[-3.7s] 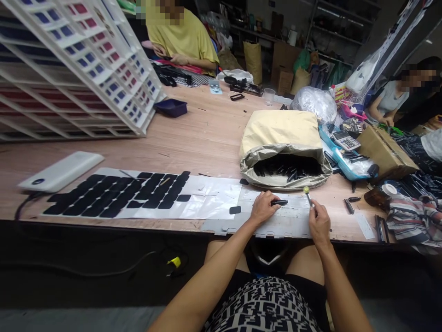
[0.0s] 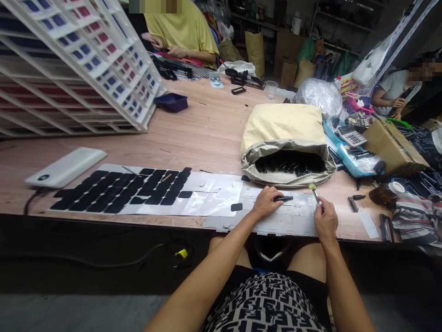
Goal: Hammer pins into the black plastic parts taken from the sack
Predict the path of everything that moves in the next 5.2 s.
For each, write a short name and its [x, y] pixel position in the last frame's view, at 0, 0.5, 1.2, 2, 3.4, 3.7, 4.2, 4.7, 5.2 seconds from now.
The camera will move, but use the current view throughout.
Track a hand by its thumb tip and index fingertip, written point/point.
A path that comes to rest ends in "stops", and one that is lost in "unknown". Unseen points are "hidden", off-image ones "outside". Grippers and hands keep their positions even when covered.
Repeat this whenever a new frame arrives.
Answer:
small hammer with yellow tip: [320, 202] [325, 204] [325, 204] [324, 205] [298, 210] [319, 205] stops
black plastic part: [283, 198] [287, 219] [278, 240] hidden hidden hidden hidden hidden hidden
black plastic part: hidden hidden hidden [304, 174] [284, 197] [285, 197] [285, 202] [276, 254] hidden
left hand: [282, 201]/[284, 197] [285, 215]/[286, 211] [279, 248]/[284, 239] [301, 178]/[301, 175] [284, 201]/[283, 197] [283, 200]/[283, 196] [283, 206]/[282, 202] [273, 254]/[274, 247] [270, 171]/[267, 166]
right hand: [320, 206]/[318, 198] [326, 205]/[326, 199] [325, 206]/[325, 200] [325, 207]/[325, 200] [300, 213]/[296, 205] [319, 208]/[318, 201] [323, 207]/[323, 200] stops

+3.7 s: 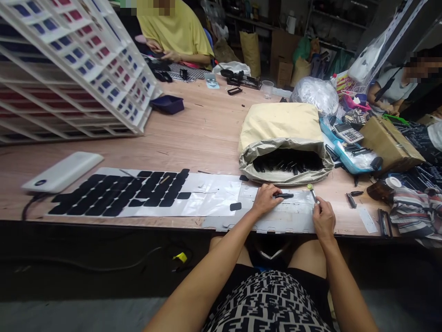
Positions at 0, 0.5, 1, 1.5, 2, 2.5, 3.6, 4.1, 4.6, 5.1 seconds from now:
small hammer with yellow tip: [317, 202] [321, 202] [321, 202] [320, 202] [320, 203] [321, 203] [305, 202] [292, 202] [314, 198] [317, 200]
black plastic part: [284, 196] [283, 200] [276, 252] hidden hidden hidden hidden hidden hidden hidden
black plastic part: hidden hidden hidden hidden hidden hidden [280, 197] [281, 195] [281, 195] [288, 237]
left hand: [282, 199]/[282, 195] [282, 204]/[281, 200] [274, 252]/[274, 245] [268, 169]/[265, 165] [268, 170]/[264, 165] [275, 172]/[267, 166] [278, 200]/[279, 178] [279, 199]/[277, 174] [278, 199]/[281, 180] [285, 241]/[291, 235]
right hand: [317, 205]/[316, 197] [322, 203]/[321, 197] [322, 204]/[322, 197] [322, 204]/[321, 197] [321, 204]/[321, 198] [322, 204]/[321, 198] [308, 205]/[304, 198] [295, 206]/[290, 198] [315, 202]/[313, 194] [318, 201]/[318, 195]

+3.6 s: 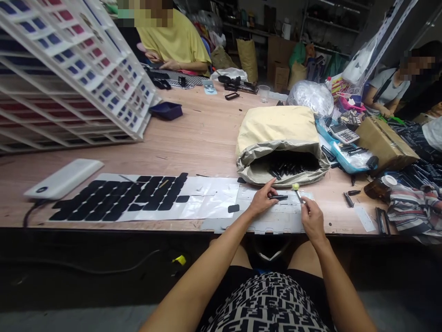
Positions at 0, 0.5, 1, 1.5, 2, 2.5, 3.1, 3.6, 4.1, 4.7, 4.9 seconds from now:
small hammer with yellow tip: [303, 202] [290, 202] [312, 198] [315, 199] [314, 200] [315, 201] [315, 201] [304, 201] [295, 205] [317, 199] [316, 200]
black plastic part: [278, 197] [279, 195] [279, 196] [286, 237] [280, 248] hidden hidden hidden hidden hidden hidden
black plastic part: hidden hidden hidden hidden hidden hidden [279, 197] [278, 198] [278, 197] [278, 197] [281, 215]
left hand: [276, 201]/[277, 178] [277, 200]/[275, 175] [276, 200]/[278, 181] [283, 241]/[289, 234] [284, 254]/[285, 249] [279, 174]/[271, 175] [278, 200]/[279, 196] [278, 200]/[278, 196] [278, 200]/[278, 196] [278, 198]/[278, 197] [281, 219]/[281, 215]
right hand: [305, 205]/[301, 198] [292, 206]/[288, 199] [312, 201]/[310, 194] [316, 201]/[315, 194] [316, 202]/[315, 196] [316, 202]/[315, 196] [316, 202]/[315, 196] [307, 203]/[304, 195] [298, 209]/[293, 201] [318, 199]/[317, 194] [317, 200]/[316, 194]

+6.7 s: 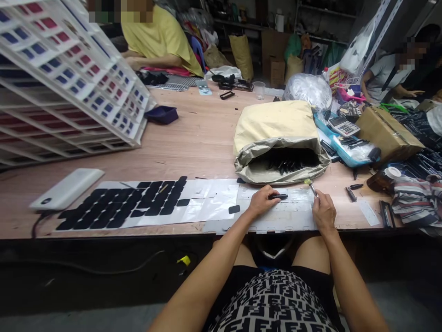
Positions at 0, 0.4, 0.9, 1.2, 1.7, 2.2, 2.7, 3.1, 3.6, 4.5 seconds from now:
small hammer with yellow tip: [316, 196] [290, 205] [297, 204] [314, 199] [315, 199] [316, 200] [315, 199] [315, 200] [297, 204] [318, 198]
black plastic part: [278, 196] [276, 196] [278, 197] [278, 196] [282, 245] hidden hidden hidden hidden hidden
black plastic part: hidden hidden hidden hidden hidden hidden [279, 166] [278, 199] stops
left hand: [278, 199]/[279, 195] [279, 198]/[281, 195] [278, 198]/[280, 195] [278, 198]/[280, 195] [282, 247]/[284, 245] [293, 245]/[292, 248] [281, 167]/[278, 166] [279, 202]/[279, 198] stops
right hand: [317, 198]/[315, 191] [293, 209]/[288, 200] [301, 207]/[296, 200] [317, 199]/[313, 193] [317, 200]/[315, 193] [316, 200]/[315, 193] [316, 201]/[314, 195] [317, 200]/[314, 193] [300, 208]/[295, 200] [319, 197]/[316, 192]

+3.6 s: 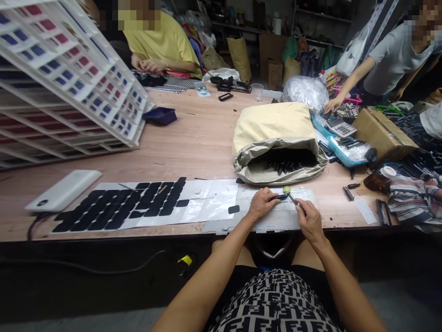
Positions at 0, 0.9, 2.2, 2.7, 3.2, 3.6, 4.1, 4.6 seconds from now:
small hammer with yellow tip: [296, 203] [317, 197] [316, 195] [317, 195] [317, 195] [309, 198] [287, 202] [304, 194]
left hand: [279, 199]/[280, 195] [278, 199]/[279, 195] [269, 172]/[270, 171] [268, 167]/[266, 166] [276, 198]/[277, 193] [276, 196]/[275, 192] stops
right hand: [299, 206]/[294, 199] [318, 196]/[315, 191] [317, 196]/[316, 190] [318, 197]/[316, 191] [317, 196]/[316, 190] [311, 199]/[308, 193] [291, 204]/[286, 197] [306, 197]/[302, 191]

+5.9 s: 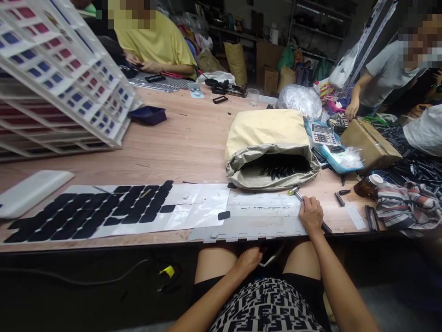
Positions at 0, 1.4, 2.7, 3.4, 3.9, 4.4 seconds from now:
small hammer with yellow tip: [304, 203] [303, 203] [294, 205] [307, 204] stops
black plastic part: hidden [271, 202] [271, 200] [276, 233] hidden hidden
left hand: [264, 249]/[266, 245] [269, 203]/[270, 200] [269, 203]/[271, 199] [271, 238]/[273, 233] [266, 258]/[272, 252] [266, 168]/[264, 169]
right hand: [304, 203]/[303, 198] [303, 204]/[302, 199] [296, 208]/[292, 202] [308, 205]/[307, 200] stops

